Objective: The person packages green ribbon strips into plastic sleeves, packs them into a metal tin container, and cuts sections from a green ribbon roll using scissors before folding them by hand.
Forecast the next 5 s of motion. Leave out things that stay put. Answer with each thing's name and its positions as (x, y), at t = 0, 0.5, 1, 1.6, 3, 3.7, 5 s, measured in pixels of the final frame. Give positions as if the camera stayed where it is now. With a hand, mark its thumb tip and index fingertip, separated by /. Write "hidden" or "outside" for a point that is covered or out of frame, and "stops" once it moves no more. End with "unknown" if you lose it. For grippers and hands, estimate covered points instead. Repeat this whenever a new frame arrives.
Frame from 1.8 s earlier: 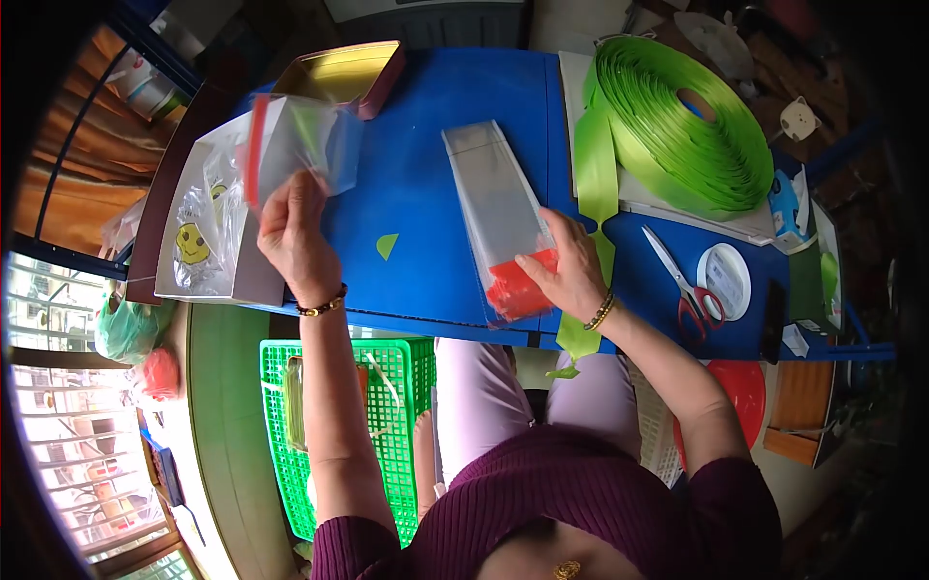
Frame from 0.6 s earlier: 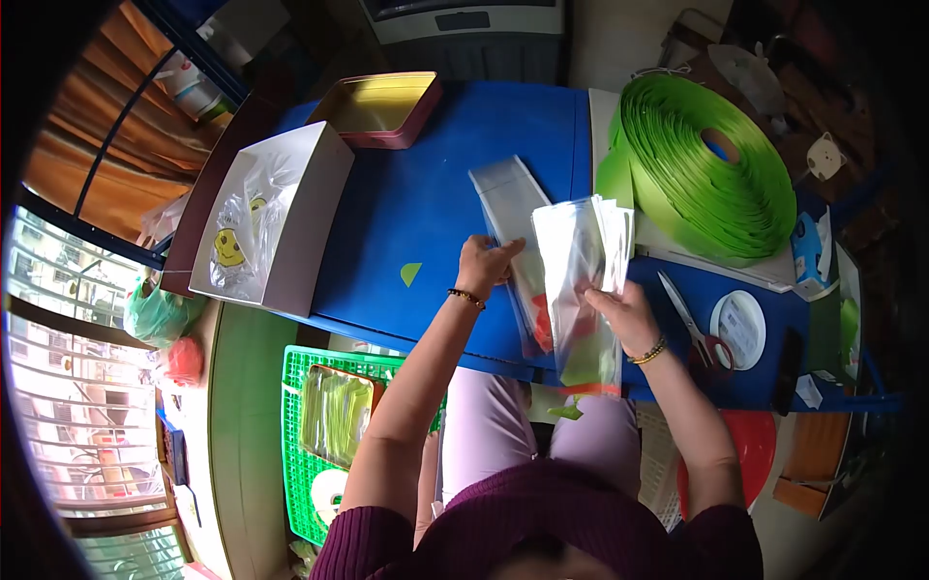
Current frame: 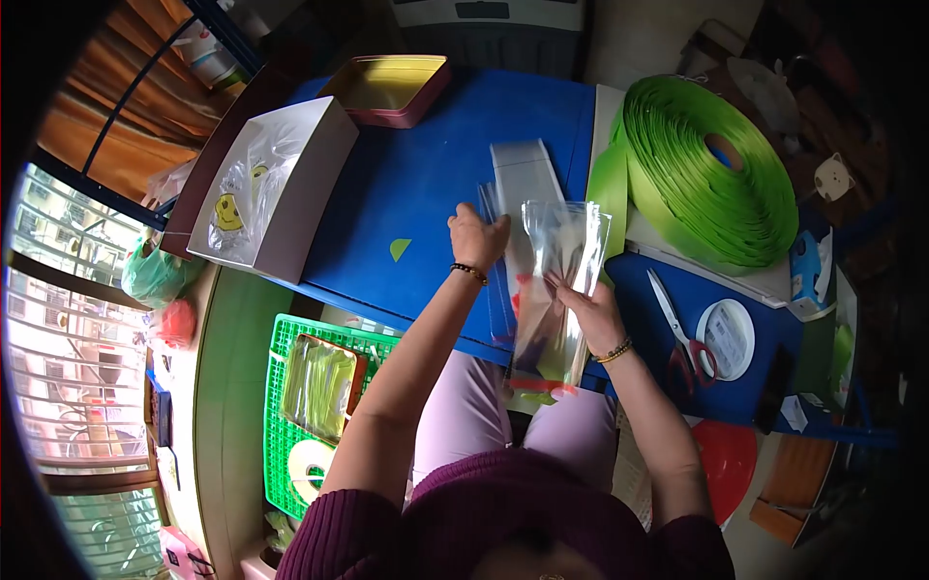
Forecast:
thin bunch of clear plastic sleeves: (555, 297) (558, 296) (556, 295) (603, 294) (622, 338) (533, 258) (524, 263)
thick stack of red-edged plastic sleeves: (525, 225) (528, 229) (536, 232) (504, 254) (488, 241) (365, 216) (347, 215)
left hand: (503, 218)/(471, 211) (487, 203)/(474, 197) (517, 162)/(500, 166) (493, 184)/(473, 181) (531, 248)/(534, 207) (401, 208)/(404, 191) (426, 208)/(412, 187)
right hand: (562, 287)/(557, 285) (565, 289)/(560, 288) (560, 288)/(554, 279) (605, 299)/(597, 294) (626, 334)/(613, 330) (532, 243)/(534, 234) (650, 358)/(660, 338)

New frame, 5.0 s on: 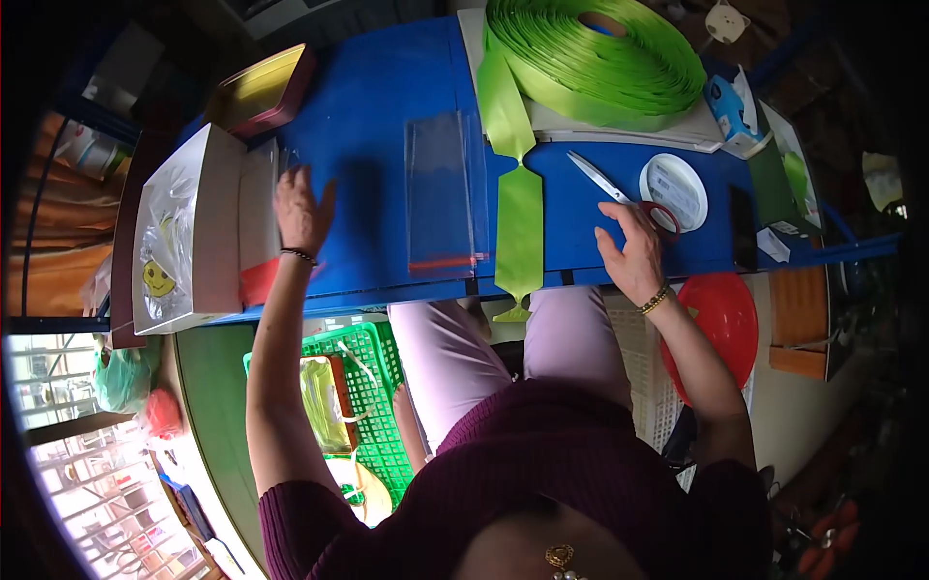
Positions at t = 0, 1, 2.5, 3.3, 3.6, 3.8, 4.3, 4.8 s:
large green ribbon roll: (595, 51) (595, 51) (613, 52) (598, 51) (594, 49) (601, 50) (613, 62) (594, 49)
notched green ribbon strip: (518, 232) (523, 227) (415, 304) (430, 330) (419, 346) (404, 357) (411, 410) (429, 367)
left hand: (329, 181)/(308, 167) (529, 127)/(476, 105) (400, 326)/(407, 319) (390, 532)/(393, 526) (387, 533)/(387, 528) (380, 483)/(367, 469) (415, 215)/(458, 247) (461, 234)/(463, 236)
right hand: (603, 229)/(604, 206) (632, 231)/(637, 211) (594, 240)/(596, 218) (445, 103)/(468, 119) (457, 111)/(460, 116) (465, 258)/(463, 261) (425, 540)/(419, 517) (622, 261)/(624, 244)

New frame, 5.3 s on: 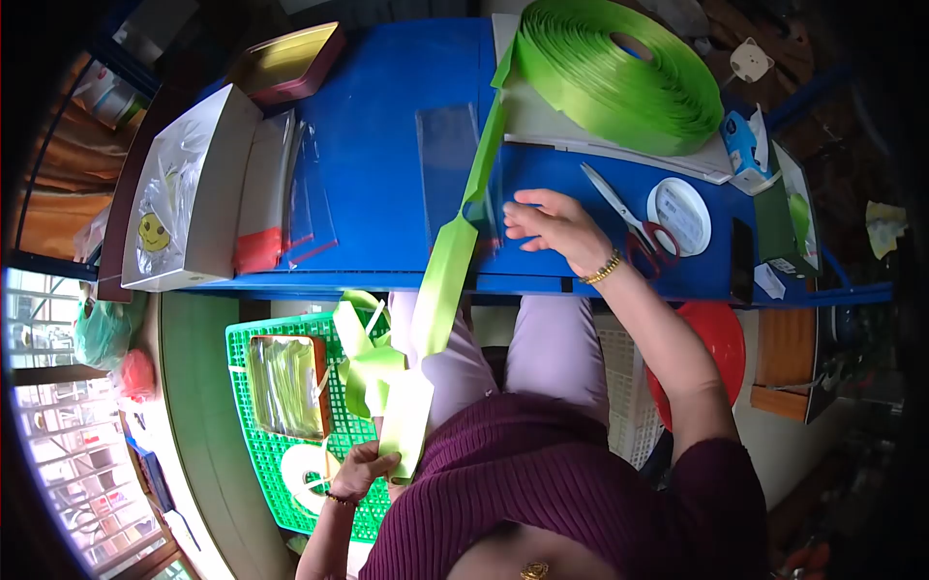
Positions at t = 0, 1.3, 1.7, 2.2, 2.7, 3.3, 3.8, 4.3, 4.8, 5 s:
notched green ribbon strip: (399, 406) (451, 385) (476, 382) (471, 389) (464, 377) (448, 380) (444, 389) (439, 385) (418, 412) (392, 359)
red-handled scissors: (636, 225) (636, 225) (647, 229) (640, 228) (562, 398) (502, 390) (510, 380) (612, 250) (625, 238) (625, 238)
left hand: (395, 455)/(401, 453) (374, 343)/(444, 326) (474, 332)/(476, 326) (483, 359)/(488, 343) (466, 370)/(471, 357) (451, 370)/(454, 359) (450, 377)/(452, 364) (454, 339)/(447, 333) (496, 233)/(481, 219) (363, 166)/(401, 134)
right hand: (508, 206)/(513, 205) (473, 374)/(461, 374) (654, 259)/(661, 247) (650, 262)/(655, 264) (585, 423)/(579, 408) (528, 420)/(528, 406) (535, 418)/(543, 397) (624, 277)/(630, 263) (455, 365)/(461, 287) (408, 362)/(410, 340)

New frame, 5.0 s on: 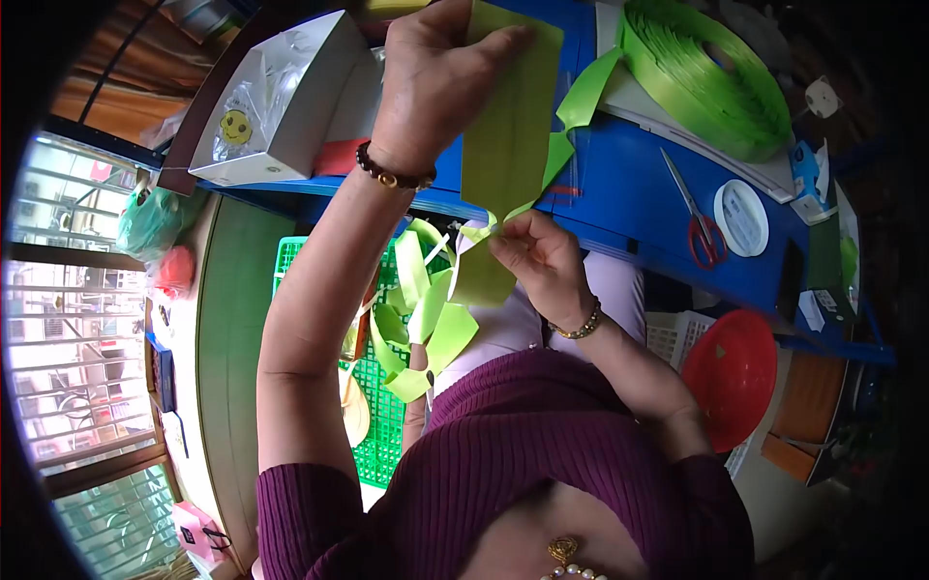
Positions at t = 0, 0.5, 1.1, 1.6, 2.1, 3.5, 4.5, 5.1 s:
notched green ribbon strip: (486, 225) (518, 225) (474, 153) (306, 182) (334, 237) (463, 195) (279, 197) (410, 189)
left hand: (525, 36)/(547, 35) (523, 171)/(527, 173) (507, 184)/(536, 157) unknown
right hand: (490, 249)/(494, 234) (533, 216)/(544, 205) (498, 86)/(498, 86) (361, 287)/(368, 246) (408, 327)/(399, 310) (476, 140)/(483, 130) (408, 308)/(404, 303) (413, 151)/(409, 140)

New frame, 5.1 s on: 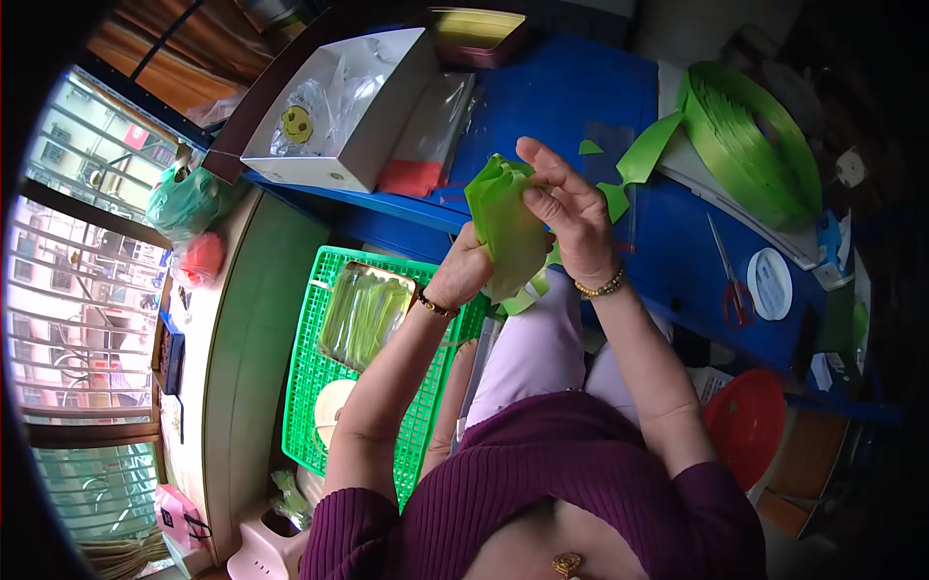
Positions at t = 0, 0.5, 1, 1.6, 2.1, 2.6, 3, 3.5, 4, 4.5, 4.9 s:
notched green ribbon strip: (508, 229) (523, 235) (431, 198) (356, 192) (516, 227) (524, 243) (327, 185) (367, 186) (513, 252) (519, 258) (451, 206)
left hand: (518, 233)/(536, 227) (512, 220)/(536, 222) (425, 156)/(474, 138) (296, 94)/(313, 74) (511, 224)/(531, 214) (543, 263)/(554, 265) (253, 97)/(318, 53) (360, 145)/(373, 137) (472, 217)/(521, 218) (524, 281)/(538, 258) (460, 196)/(481, 184)
right hand: (525, 196)/(521, 183) (539, 190)/(536, 189) (490, 317)/(494, 205) (476, 352)/(474, 341) (531, 210)/(531, 198) (532, 200)/(534, 187) (442, 354)/(439, 266) (475, 354)/(472, 338) (515, 211)/(514, 197) (511, 201)/(508, 186) (516, 308)/(502, 251)

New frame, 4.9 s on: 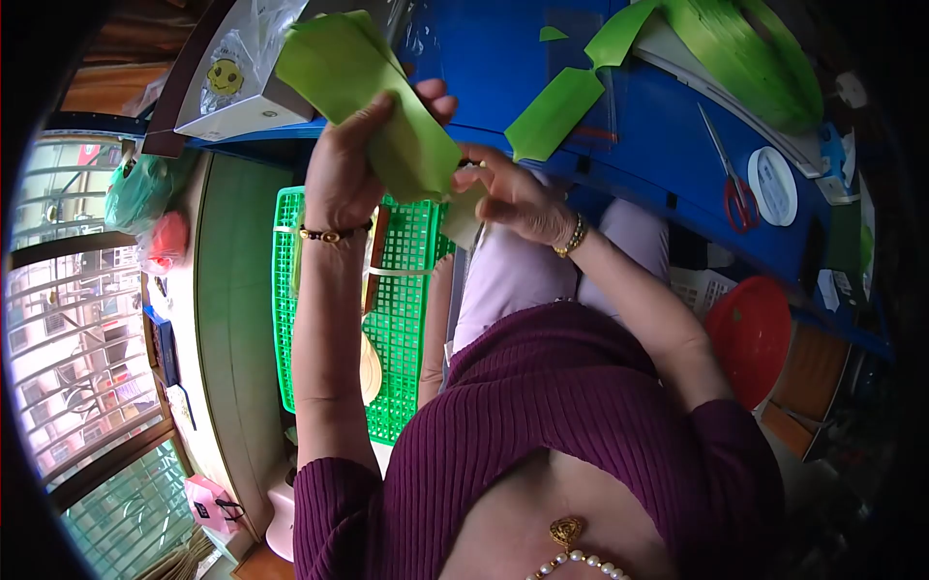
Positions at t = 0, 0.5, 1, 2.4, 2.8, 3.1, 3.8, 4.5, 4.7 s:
notched green ribbon strip: (377, 109) (495, 115) (554, 173) (607, 200) (595, 242) (591, 262) (610, 262) stops
left hand: (383, 94)/(411, 77) (477, 95)/(499, 95) (568, 171)/(571, 168) (623, 194)/(637, 188) (613, 222)/(624, 215) (612, 241)/(625, 246) (635, 243)/(639, 242) (628, 257)/(632, 258) (631, 254)/(637, 259)
right hand: (475, 214)/(453, 151) (594, 109)/(552, 94) (569, 144)/(558, 138) (619, 166)/(616, 148) (608, 176)/(598, 168) (610, 195)/(597, 193) (613, 208)/(615, 175) (616, 204)/(624, 192) (614, 211)/(613, 198)

